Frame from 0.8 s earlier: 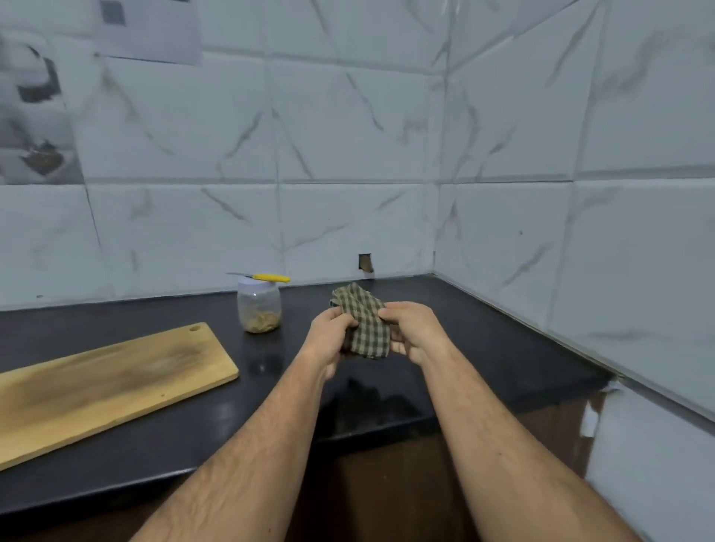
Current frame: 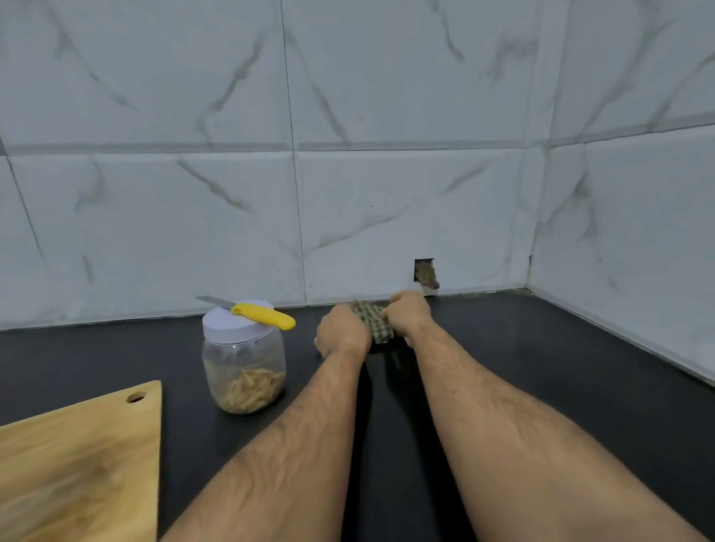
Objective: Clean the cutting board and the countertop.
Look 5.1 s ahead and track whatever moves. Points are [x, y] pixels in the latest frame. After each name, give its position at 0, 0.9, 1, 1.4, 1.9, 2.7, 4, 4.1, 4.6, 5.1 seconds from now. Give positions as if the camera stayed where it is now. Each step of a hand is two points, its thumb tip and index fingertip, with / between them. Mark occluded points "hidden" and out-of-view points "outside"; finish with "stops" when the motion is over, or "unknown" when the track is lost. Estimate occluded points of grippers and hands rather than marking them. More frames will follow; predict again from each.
green checkered cloth: [374, 321] [363, 333] stops
wooden cutting board: [67, 475] [67, 475] [67, 475] [49, 465] [131, 498] [297, 485] outside stops
clear plastic jar with lavender lid: [244, 360] [244, 360] [244, 360] [244, 360] [244, 360] [244, 360] [256, 353] [260, 366] [273, 436] [278, 428]
yellow-handled knife: [249, 312] [249, 312] [249, 312] [249, 312] [249, 312] [249, 312] [264, 299] [267, 302] [272, 353] [279, 349]
left hand: [352, 321]/[354, 318] outside outside outside outside outside [242, 372]/[220, 329] [247, 384]/[219, 338] [274, 458]/[209, 403] [248, 472]/[215, 412]
right hand: [388, 316]/[382, 315] [112, 524]/[133, 484] [54, 540]/[103, 472] outside/[122, 470] outside outside [262, 391]/[256, 342] [269, 400]/[267, 348] [257, 506]/[287, 382] [284, 487]/[305, 361]

